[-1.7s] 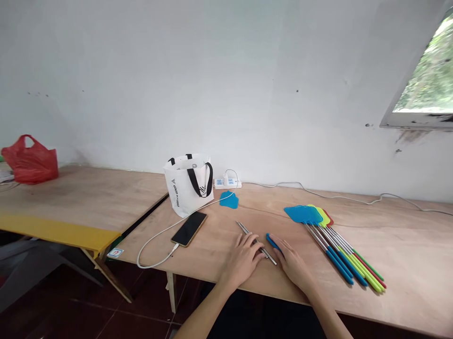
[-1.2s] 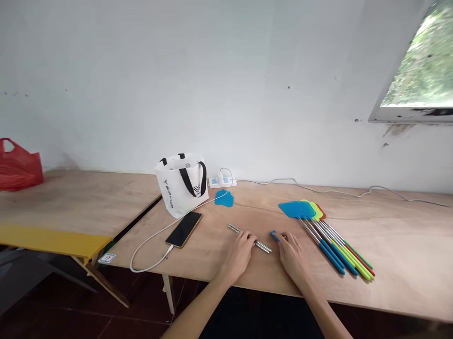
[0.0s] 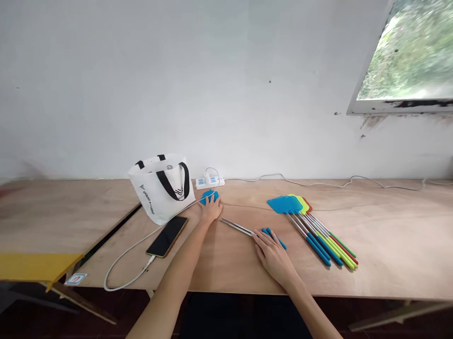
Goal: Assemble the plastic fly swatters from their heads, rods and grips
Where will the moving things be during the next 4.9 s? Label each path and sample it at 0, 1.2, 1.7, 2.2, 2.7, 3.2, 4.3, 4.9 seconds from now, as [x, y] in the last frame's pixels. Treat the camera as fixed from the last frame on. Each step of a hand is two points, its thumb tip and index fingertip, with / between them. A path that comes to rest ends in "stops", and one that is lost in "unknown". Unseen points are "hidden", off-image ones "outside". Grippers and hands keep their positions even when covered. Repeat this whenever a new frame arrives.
blue plastic swatter head: [210, 197] [195, 239] stops
blue plastic swatter head: [212, 199] [203, 237] stops
telescopic metal rod: [239, 226] [245, 239] [241, 244] [238, 238] [240, 239] [236, 245] [239, 240] [239, 241]
telescopic metal rod: [237, 228] [245, 242] [241, 247] [238, 244] [239, 249] stops
blue handle grip: [268, 234] [267, 235] [264, 239] [266, 235] [266, 235] [256, 244] [254, 238] [255, 238]
blue handle grip: [277, 239] [273, 242] [272, 241] [272, 238] [272, 238] [272, 238] [258, 245] [262, 240]
left hand: [220, 203]/[220, 198] [238, 244]/[244, 238] [238, 246]/[237, 247] [236, 241]/[237, 243] [237, 242]/[239, 244] [243, 245]/[243, 246] [241, 244]/[241, 249] [237, 241]/[238, 246]
right hand: [257, 245]/[248, 234] [267, 237]/[262, 233] [268, 241]/[270, 240] [272, 238]/[269, 235] [273, 237]/[267, 234] [262, 247]/[256, 244] [268, 246]/[254, 243] [274, 245]/[260, 238]

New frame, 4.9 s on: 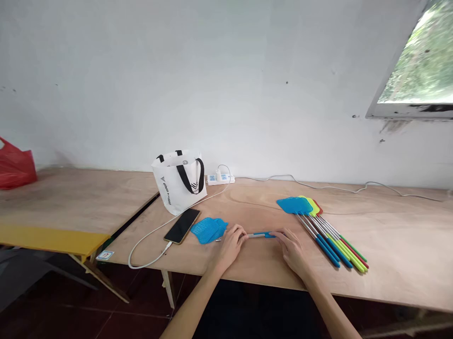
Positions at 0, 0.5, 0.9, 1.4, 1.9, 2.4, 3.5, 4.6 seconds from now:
blue plastic swatter head: [207, 230] [207, 230] [207, 230] [207, 230] [207, 230] [207, 230] [207, 230] [219, 227]
blue handle grip: [264, 234] [263, 234] [264, 234] [264, 234] [264, 234] [267, 234] [270, 233] [276, 232]
blue handle grip: [270, 237] [270, 237] [264, 243] [266, 241] [265, 242] [266, 237] [268, 237] [267, 246]
left hand: [247, 235]/[248, 240] [248, 235]/[249, 239] [252, 239]/[252, 244] [253, 244]/[252, 242] [250, 240]/[252, 243] [244, 237]/[247, 237] [246, 237]/[249, 234] [218, 233]/[218, 218]
right hand: [282, 242]/[268, 235] [280, 239]/[269, 234] [272, 246]/[260, 244] [271, 242]/[263, 240] [269, 243]/[262, 242] [274, 239]/[267, 234] [275, 240]/[271, 233] [262, 244]/[259, 245]

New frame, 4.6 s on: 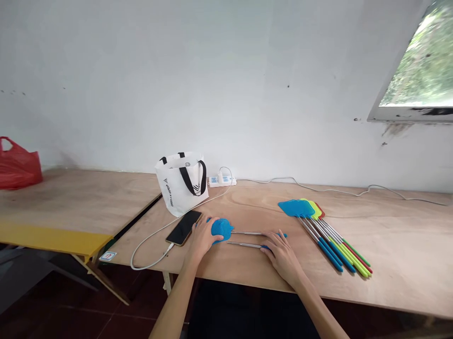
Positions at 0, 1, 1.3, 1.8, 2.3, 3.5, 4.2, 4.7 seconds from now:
blue plastic swatter head: [221, 229] [226, 235] [231, 237] [231, 237] [233, 238] [244, 243] [239, 243] [239, 245]
telescopic metal rod: [245, 245] [261, 233] [262, 238] [260, 240] [263, 241] [270, 248] [265, 250] [266, 250]
blue handle grip: [268, 249] [302, 252] [305, 255] [307, 255] [310, 258] [314, 256] [313, 258] [318, 257]
left hand: [219, 235]/[220, 220] [231, 221]/[227, 223] [235, 221]/[227, 230] [235, 221]/[226, 229] [236, 220]/[227, 231] [251, 234]/[246, 239] [243, 228]/[235, 238] [243, 224]/[236, 237]
right hand: [264, 247]/[260, 247] [271, 242]/[262, 229] [268, 244]/[259, 235] [266, 246]/[256, 236] [267, 245]/[258, 237] [270, 248]/[260, 248] [265, 249]/[260, 255] [267, 249]/[261, 253]

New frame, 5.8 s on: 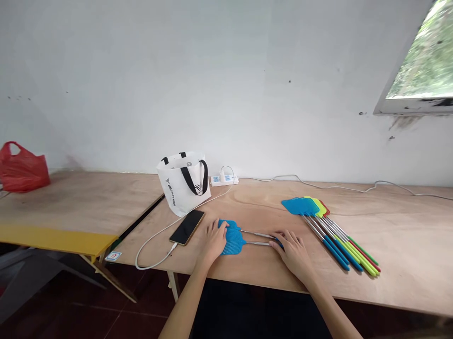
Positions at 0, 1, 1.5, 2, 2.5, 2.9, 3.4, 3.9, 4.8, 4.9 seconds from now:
blue plastic swatter head: [228, 227] [223, 227] [222, 231] [227, 214] [232, 218] [232, 220] [228, 221] [236, 225] [245, 235] [245, 233]
telescopic metal rod: [257, 234] [262, 232] [263, 230] [266, 224] [264, 226] [262, 227] [258, 231] [264, 236] [268, 242] [269, 242]
blue handle grip: [280, 241] [296, 247] [297, 248] [297, 248] hidden hidden hidden [304, 249] [313, 253] [316, 254]
left hand: [224, 229]/[227, 227] [222, 230]/[211, 222] [218, 232]/[210, 226] [225, 212]/[222, 213] [228, 212]/[229, 214] [228, 211]/[228, 216] [228, 213]/[226, 216] [237, 216]/[234, 223] [251, 233]/[246, 240] [252, 230]/[246, 236]
right hand: [271, 241]/[271, 236] [277, 239]/[275, 241] [277, 239]/[276, 242] [280, 237]/[276, 238] [279, 239]/[271, 231] [277, 240]/[269, 231] [279, 241]/[267, 232] [272, 242]/[267, 234] [276, 245]/[268, 243] [278, 245]/[269, 243]

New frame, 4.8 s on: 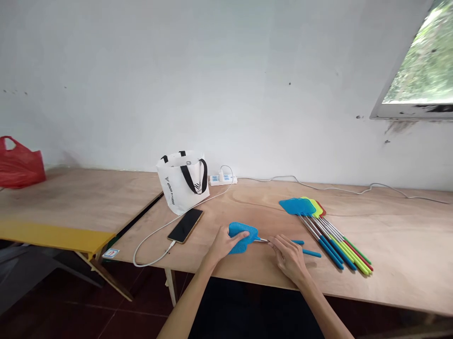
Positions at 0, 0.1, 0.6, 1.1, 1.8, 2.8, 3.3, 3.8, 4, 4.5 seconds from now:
blue plastic swatter head: [243, 234] [243, 232] [245, 234] [236, 225] [234, 229] [230, 225] stops
telescopic metal rod: [265, 241] [266, 241] [268, 242] [262, 230] [261, 230] [257, 228] stops
blue handle grip: [309, 252] [312, 253] [313, 254] [292, 235] [284, 231] stops
left hand: [249, 232]/[244, 239] [249, 229]/[244, 235] [251, 232]/[246, 238] [239, 219]/[233, 224] [234, 229]/[228, 215] [223, 226]/[223, 218] [223, 226]/[222, 218] [218, 222]/[221, 219] stops
right hand: [273, 244]/[265, 242] [275, 244]/[266, 242] [274, 244]/[266, 243] [272, 238]/[267, 229] [283, 239]/[282, 230] [296, 237]/[286, 230] stops

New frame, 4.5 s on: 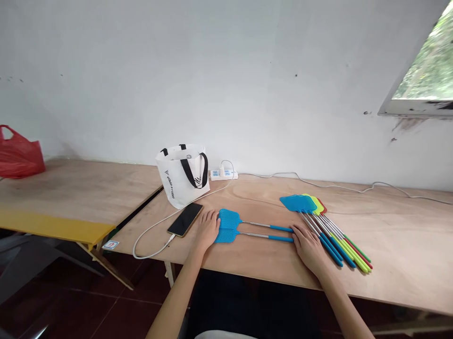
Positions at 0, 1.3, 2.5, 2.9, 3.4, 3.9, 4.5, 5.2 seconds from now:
blue plastic swatter head: [229, 219] [229, 219] [229, 219] [234, 221] [237, 218] [235, 191] [227, 214] [169, 198]
telescopic metal rod: [256, 224] [256, 224] [256, 224] [264, 227] [266, 226] [270, 212] [263, 234] [251, 216]
blue handle grip: [282, 228] [282, 228] [284, 229] [287, 232] [290, 233] [295, 230] [298, 256] [320, 237]
left hand: [219, 219]/[220, 214] [222, 220]/[223, 215] [215, 221]/[223, 216] [216, 221]/[223, 216] [218, 219]/[222, 209] [241, 219]/[246, 219] [255, 224]/[263, 235] [195, 201]/[203, 210]
right hand: [295, 236]/[289, 227] [285, 238]/[284, 224] [285, 238]/[283, 226] [288, 235]/[285, 231] [290, 233]/[290, 235] [292, 229]/[291, 229] [268, 240]/[265, 244] [304, 231]/[300, 230]

